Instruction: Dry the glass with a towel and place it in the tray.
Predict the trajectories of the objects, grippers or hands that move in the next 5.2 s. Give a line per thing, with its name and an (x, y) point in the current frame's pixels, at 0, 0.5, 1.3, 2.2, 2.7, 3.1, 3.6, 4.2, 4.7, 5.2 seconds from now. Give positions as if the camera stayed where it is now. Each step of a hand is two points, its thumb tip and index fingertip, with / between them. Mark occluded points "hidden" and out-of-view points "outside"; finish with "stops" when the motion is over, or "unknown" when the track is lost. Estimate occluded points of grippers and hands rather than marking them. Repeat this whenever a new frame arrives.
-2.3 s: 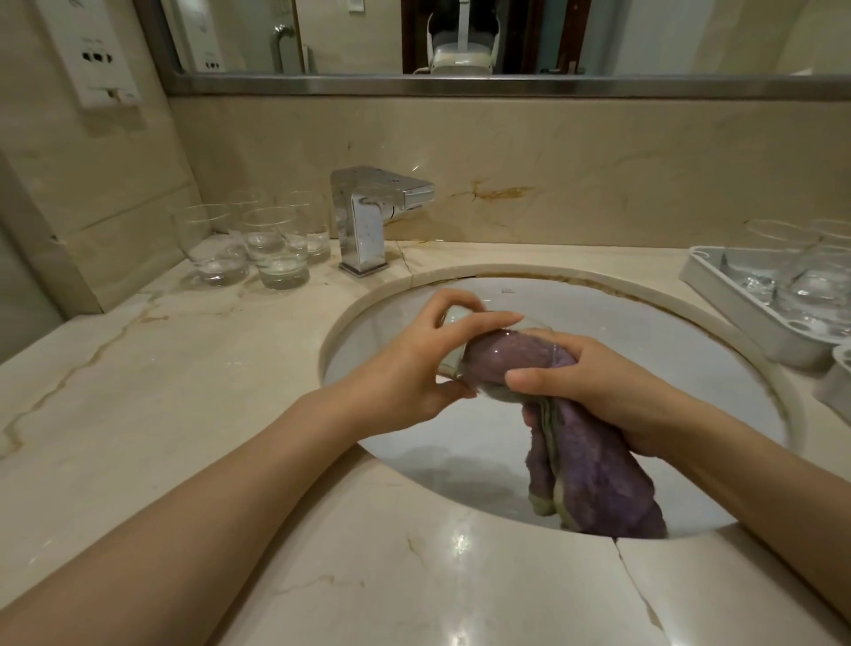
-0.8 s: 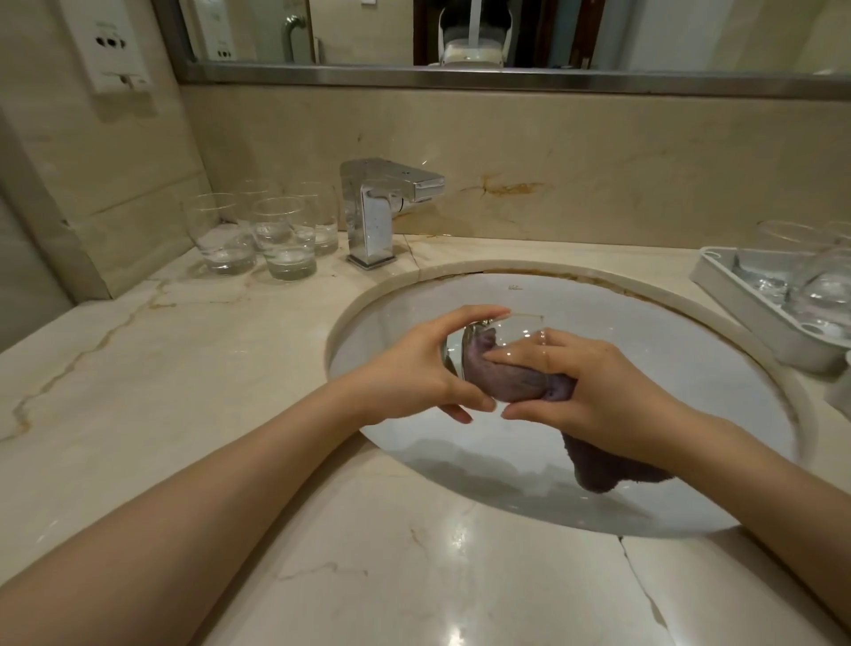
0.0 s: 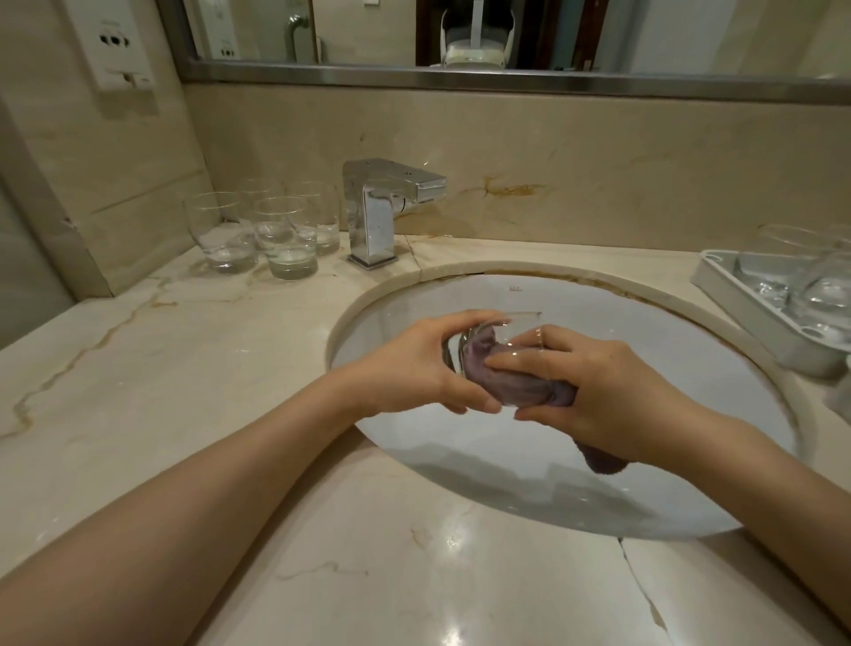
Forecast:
purple towel: (552, 394) (596, 437) (846, 407) outside outside outside (493, 315) (356, 244) (361, 241) (480, 202)
clear drinking glass: (496, 357) (501, 346) (583, 285) outside outside hidden hidden hidden hidden hidden
clear drinking glass: (287, 238) (287, 238) (287, 238) (287, 238) (287, 238) (287, 238) (287, 233) (286, 227) (292, 227) (407, 202)
left hand: (497, 407)/(516, 317) (492, 394)/(507, 294) (610, 330)/(572, 247) outside outside (834, 286)/(827, 226) (338, 278)/(327, 228) (304, 233)/(258, 185) (316, 232)/(254, 155) (435, 166)/(329, 90)
right hand: (514, 417)/(481, 361) (513, 397)/(498, 335) (718, 285)/(740, 226) outside outside outside (388, 239)/(371, 189) (297, 186)/(293, 159) (302, 177)/(298, 140) (439, 156)/(470, 61)

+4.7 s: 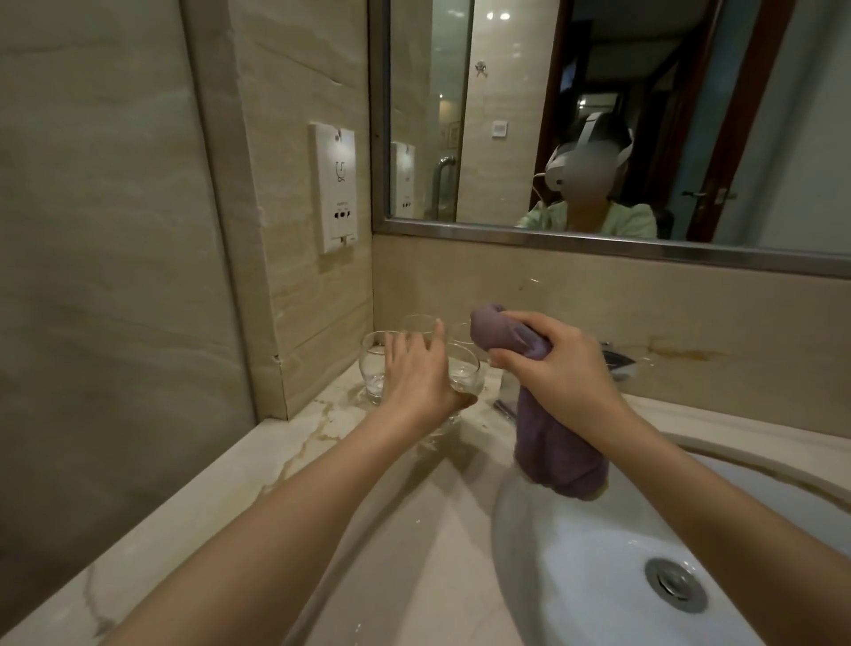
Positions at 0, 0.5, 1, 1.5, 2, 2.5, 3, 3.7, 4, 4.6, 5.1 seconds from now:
purple towel: (545, 426) (775, 484) (816, 582) outside (810, 632) outside outside (832, 634) outside outside outside
clear drinking glass: (455, 377) (680, 453) (754, 555) outside (747, 587) outside (832, 625) (746, 569) outside (756, 588) outside
left hand: (481, 389)/(433, 309) (701, 419)/(561, 306) (747, 478)/(698, 481) (848, 547)/(775, 504) (722, 502)/(683, 492) outside/(741, 483) (805, 535)/(753, 499) (722, 489)/(684, 485) (842, 554)/(781, 527) (734, 507)/(681, 485) outside/(754, 495)
right hand: (493, 353)/(492, 317) (720, 422)/(763, 326) (778, 565)/(816, 483) outside/(842, 512) (791, 572)/(813, 501) outside outside/(840, 508) (787, 578)/(831, 506) outside (795, 572)/(828, 508) outside

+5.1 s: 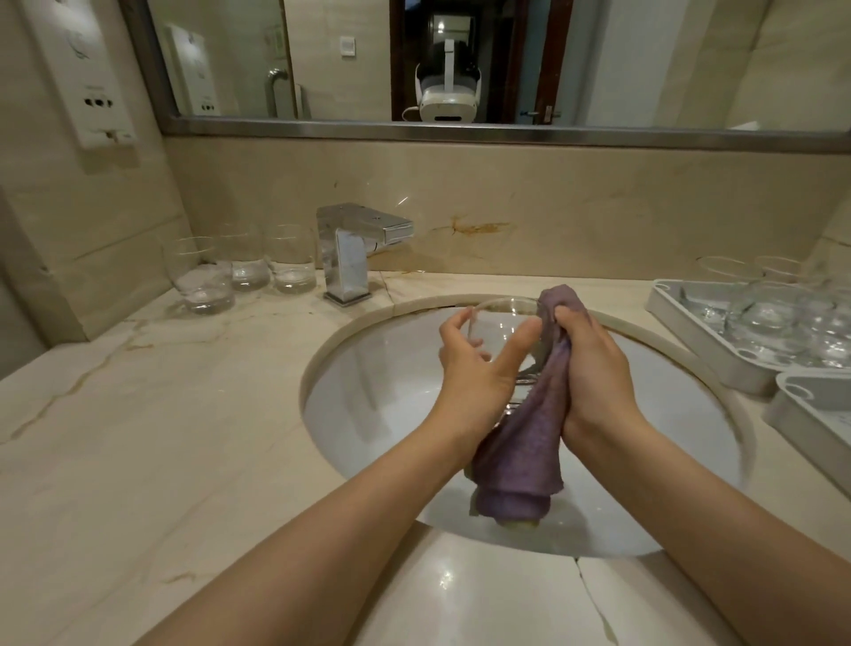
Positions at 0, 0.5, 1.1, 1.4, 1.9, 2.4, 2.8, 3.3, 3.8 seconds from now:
purple towel: (533, 424) (516, 392) (529, 413) (515, 394) (529, 428) (520, 405) (530, 433) (515, 388) (523, 418)
clear drinking glass: (507, 349) (484, 340) (498, 346) (481, 340) (509, 349) (487, 350) (507, 353) (478, 337) (499, 344)
left hand: (534, 315)/(479, 298) (484, 302)/(459, 295) (529, 313)/(475, 294) (479, 300)/(452, 296) (547, 324)/(477, 296) (486, 308)/(462, 302) (569, 345)/(473, 300) (474, 295)/(458, 304) (544, 324)/(468, 302)
right hand: (551, 310)/(538, 306) (518, 304)/(534, 269) (549, 299)/(538, 290) (513, 311)/(531, 277) (557, 315)/(540, 309) (523, 306)/(536, 274) (546, 315)/(532, 311) (508, 316)/(529, 272) (552, 301)/(535, 296)

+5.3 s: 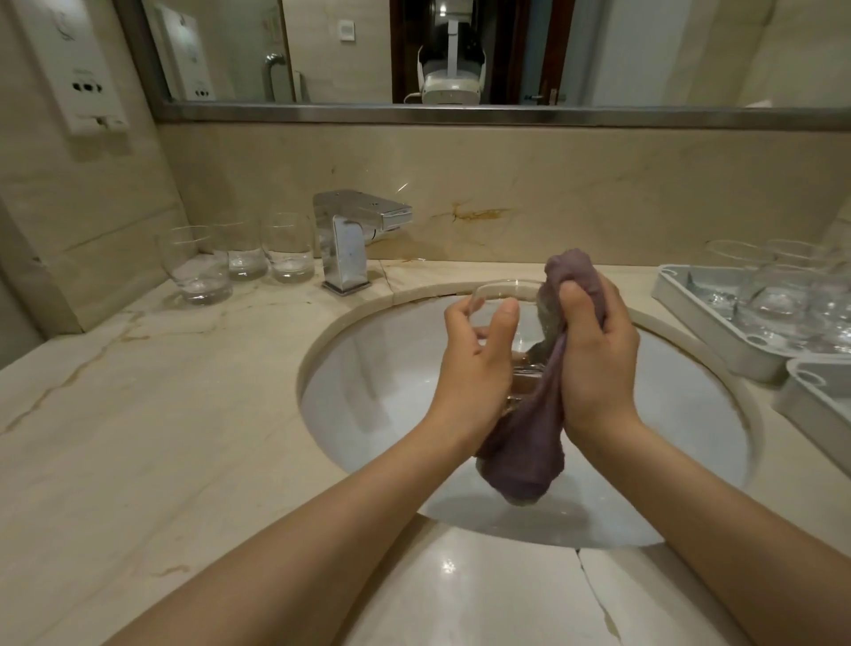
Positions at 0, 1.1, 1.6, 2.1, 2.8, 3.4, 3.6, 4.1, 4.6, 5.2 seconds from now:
purple towel: (540, 400) (537, 411) (512, 379) (588, 358) (569, 411) (548, 461) (522, 398) (543, 454) (519, 398) (516, 401)
clear drinking glass: (511, 336) (512, 331) (480, 318) (513, 311) (467, 353) (452, 373) (449, 358) (472, 370) (460, 364) (456, 362)
left hand: (520, 288)/(492, 290) (536, 303)/(499, 296) (505, 303)/(459, 289) (516, 334)/(503, 256) (470, 362)/(485, 319) (460, 378)/(470, 329) (433, 392)/(468, 325) (462, 409)/(482, 315) (455, 417)/(483, 333) (443, 414)/(477, 323)
right hand: (560, 283)/(552, 266) (564, 294)/(550, 294) (508, 305)/(536, 250) (555, 271)/(571, 240) (514, 361)/(489, 336) (453, 428)/(433, 375) (465, 406)/(432, 359) (459, 408)/(453, 361) (471, 417)/(440, 371) (472, 418)/(443, 370)

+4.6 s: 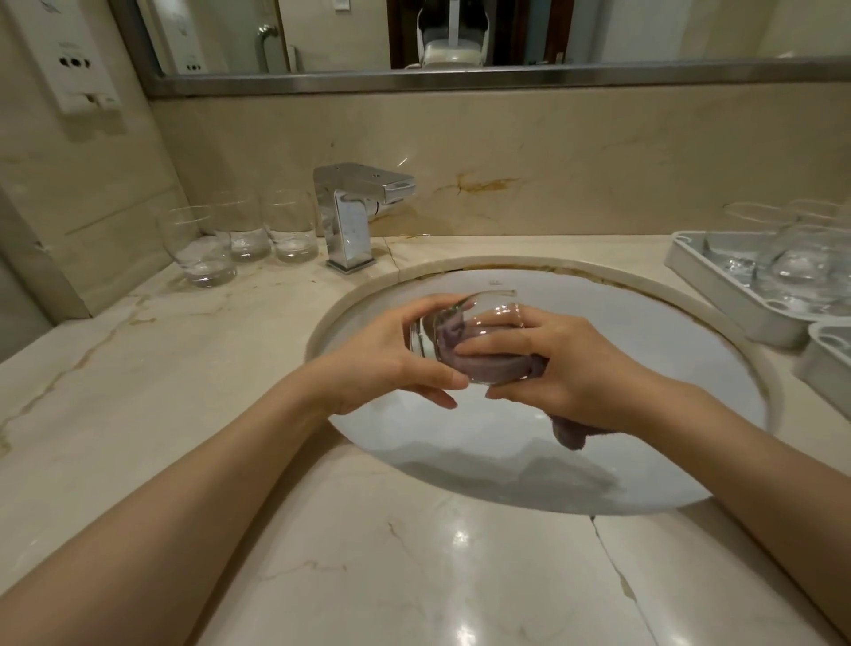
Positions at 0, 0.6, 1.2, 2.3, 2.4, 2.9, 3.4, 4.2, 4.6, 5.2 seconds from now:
purple towel: (529, 369) (526, 371) (552, 423) (550, 428) (544, 429) (539, 377) (526, 367) (524, 375) (565, 415) (564, 423)
clear drinking glass: (468, 336) (464, 333) (466, 345) (474, 347) (479, 352) (470, 338) (474, 335) (463, 345) (490, 339) (485, 352)
left hand: (464, 389)/(491, 303) (451, 386)/(485, 293) (465, 392)/(490, 294) (473, 383)/(482, 295) (475, 393)/(486, 299) (472, 380)/(483, 300) (479, 386)/(488, 295) (460, 396)/(488, 306) (472, 372)/(503, 282) (472, 390)/(495, 298)
right hand: (480, 389)/(448, 343) (481, 390)/(450, 343) (467, 396)/(451, 352) (468, 400)/(454, 346) (478, 386)/(456, 345) (475, 394)/(451, 342) (490, 390)/(458, 347) (487, 400)/(453, 350) (483, 383)/(469, 345) (483, 397)/(465, 352)

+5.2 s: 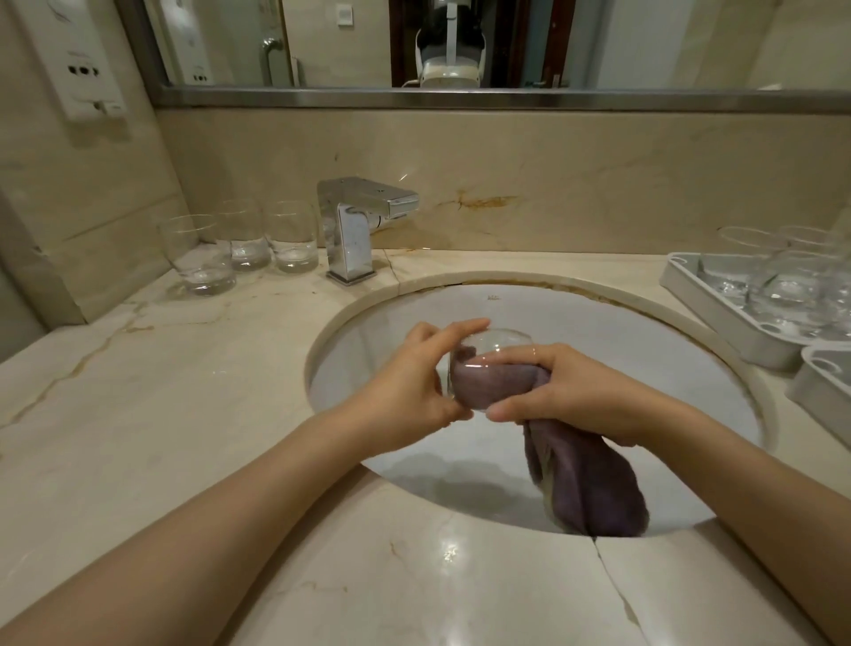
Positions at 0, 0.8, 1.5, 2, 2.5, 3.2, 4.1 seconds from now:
purple towel: (565, 442) (562, 447) (562, 450) (536, 388) (561, 446) (560, 445) (538, 402)
clear drinking glass: (487, 369) (485, 372) (483, 367) (467, 351) (481, 359) (484, 357) (467, 346)
left hand: (472, 407)/(497, 315) (472, 411)/(497, 317) (474, 409)/(495, 311) (466, 407)/(488, 305) (467, 401)/(489, 307) (468, 394)/(498, 304) (462, 394)/(486, 295)
right hand: (484, 414)/(467, 369) (476, 408)/(459, 370) (465, 398)/(457, 366) (476, 409)/(453, 350) (466, 388)/(456, 352) (472, 393)/(460, 354) (472, 402)/(450, 351)

